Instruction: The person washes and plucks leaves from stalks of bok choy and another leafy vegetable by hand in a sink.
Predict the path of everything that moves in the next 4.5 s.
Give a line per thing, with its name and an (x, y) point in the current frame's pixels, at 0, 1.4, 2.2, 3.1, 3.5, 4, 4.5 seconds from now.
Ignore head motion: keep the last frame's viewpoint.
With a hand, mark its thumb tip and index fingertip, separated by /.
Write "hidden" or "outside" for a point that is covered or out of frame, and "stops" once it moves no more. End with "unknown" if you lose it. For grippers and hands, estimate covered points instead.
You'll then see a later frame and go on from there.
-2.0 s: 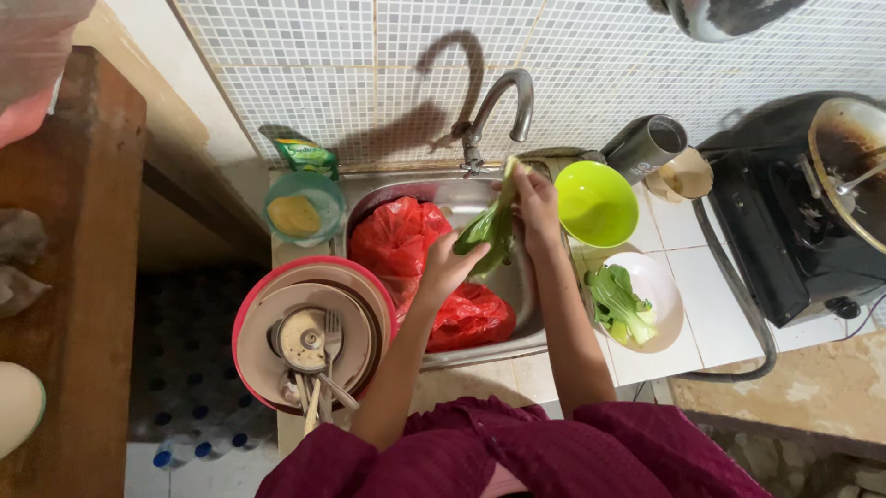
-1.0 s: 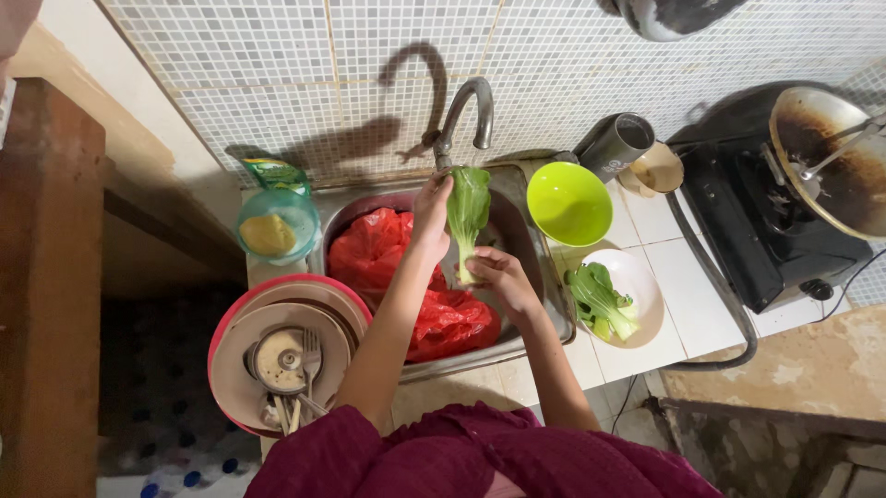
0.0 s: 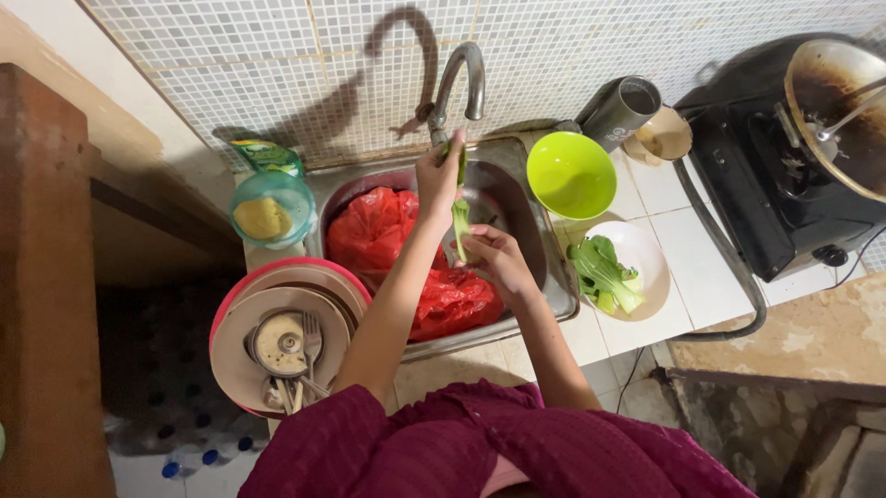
dark green bok choy leaf: (458, 205) (598, 254) (624, 268) stops
red plastic bag: (454, 303) (454, 303) (454, 303) (454, 303) (438, 296) (422, 298) (421, 305)
left hand: (464, 137)/(468, 161) (603, 264)/(600, 244) (558, 276)/(563, 258) (392, 269)/(399, 259) (429, 267)/(437, 252) (418, 288)/(421, 279) (402, 270)/(398, 269)
right hand: (468, 240)/(461, 235) (634, 302)/(636, 295) (540, 308)/(541, 294) (406, 310)/(404, 301) (424, 311)/(452, 269) (430, 315)/(439, 290) (426, 315)/(426, 310)

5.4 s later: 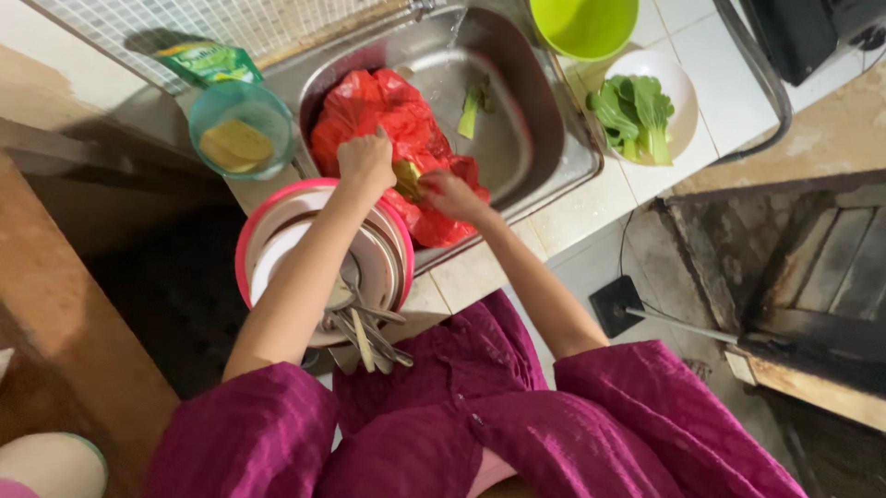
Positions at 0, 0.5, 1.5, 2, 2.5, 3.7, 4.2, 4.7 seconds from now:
red plastic bag: (436, 206) (433, 205) (440, 199) (442, 200) (442, 184) stops
small pale cabbage leaf: hidden hidden (411, 161) (445, 147) (449, 44) outside (466, 10) (470, 15)
left hand: (380, 170)/(377, 124) (384, 178)/(382, 125) (394, 171)/(387, 113) (397, 166)/(400, 145) (446, 48)/(445, 30) outside (463, 14)/(463, 8) (458, 30)/(456, 9)
right hand: (422, 192)/(420, 175) (438, 196)/(435, 182) (417, 182)/(416, 175) (462, 138)/(467, 125) (479, 36)/(485, 39) (475, 28)/(468, 10) (483, 13)/(477, 9) (475, 9)/(473, 15)

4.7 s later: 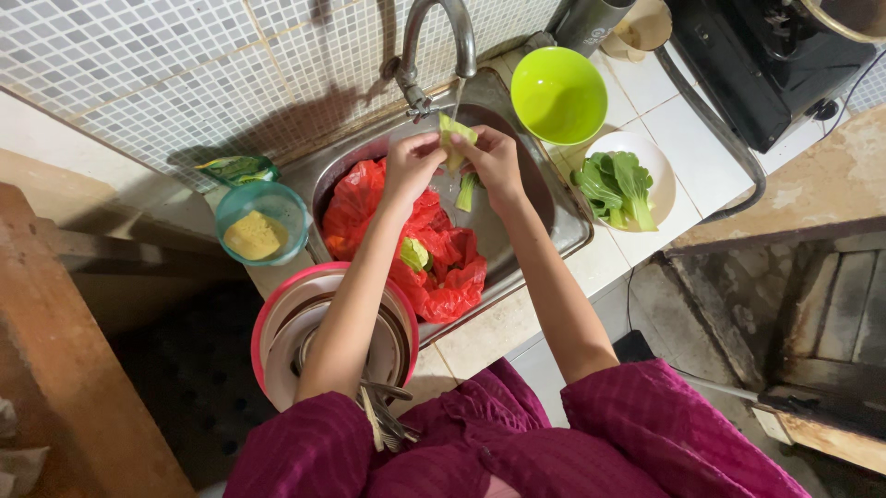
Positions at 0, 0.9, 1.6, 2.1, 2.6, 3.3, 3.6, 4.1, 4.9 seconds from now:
small pale cabbage leaf: (454, 138) (455, 140) (446, 137) (453, 126) (441, 136) (461, 150) (489, 188) (634, 215) (621, 217)
left hand: (445, 150)/(442, 133) (442, 146)/(441, 130) (432, 143)/(433, 133) (424, 142)/(419, 123) (434, 133)/(443, 131) (446, 145)/(448, 136) (476, 179)/(478, 171) (487, 221)/(490, 209) (397, 255)/(390, 252)
right hand: (457, 136)/(456, 139) (460, 139)/(453, 139) (454, 139)/(447, 142) (463, 132)/(457, 126) (466, 141)/(459, 127) (464, 156)/(468, 147) (503, 196)/(500, 187) (623, 210)/(633, 206) (414, 277)/(423, 267)

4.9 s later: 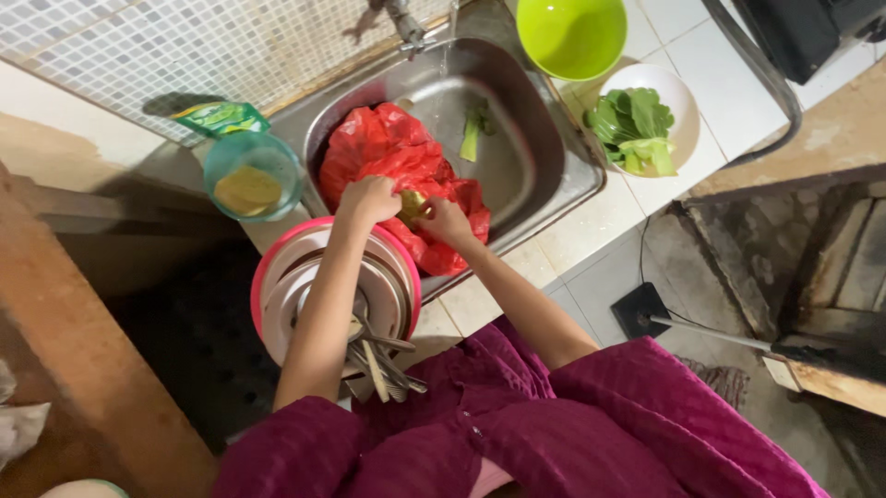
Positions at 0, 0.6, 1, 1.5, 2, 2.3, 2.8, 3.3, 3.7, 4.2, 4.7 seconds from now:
red plastic bag: (440, 232) (433, 232) (433, 239) (426, 236) (422, 233) (431, 211) stops
pale green cabbage wedge: (411, 206) (408, 208) (412, 207) (414, 202) (426, 195) (439, 160) (437, 153) (436, 83) (431, 47) (439, 47) (442, 56)
left hand: (394, 198)/(387, 195) (381, 201)/(386, 182) (410, 230)/(397, 174) (394, 233)/(391, 184) (396, 203)/(400, 172) (415, 139)/(432, 142) (441, 162)/(424, 119) (432, 84)/(418, 53) (422, 42)/(417, 24) (433, 49)/(427, 34) (430, 68)/(427, 47)
right hand: (414, 222)/(423, 212) (428, 209)/(432, 205) (424, 189)/(423, 190) (407, 225)/(429, 181) (430, 217)/(443, 181) (453, 208)/(451, 177) (446, 186)/(474, 125) (449, 99)/(451, 60) (451, 62)/(450, 36) (440, 68)/(455, 33) (455, 69)/(451, 45)

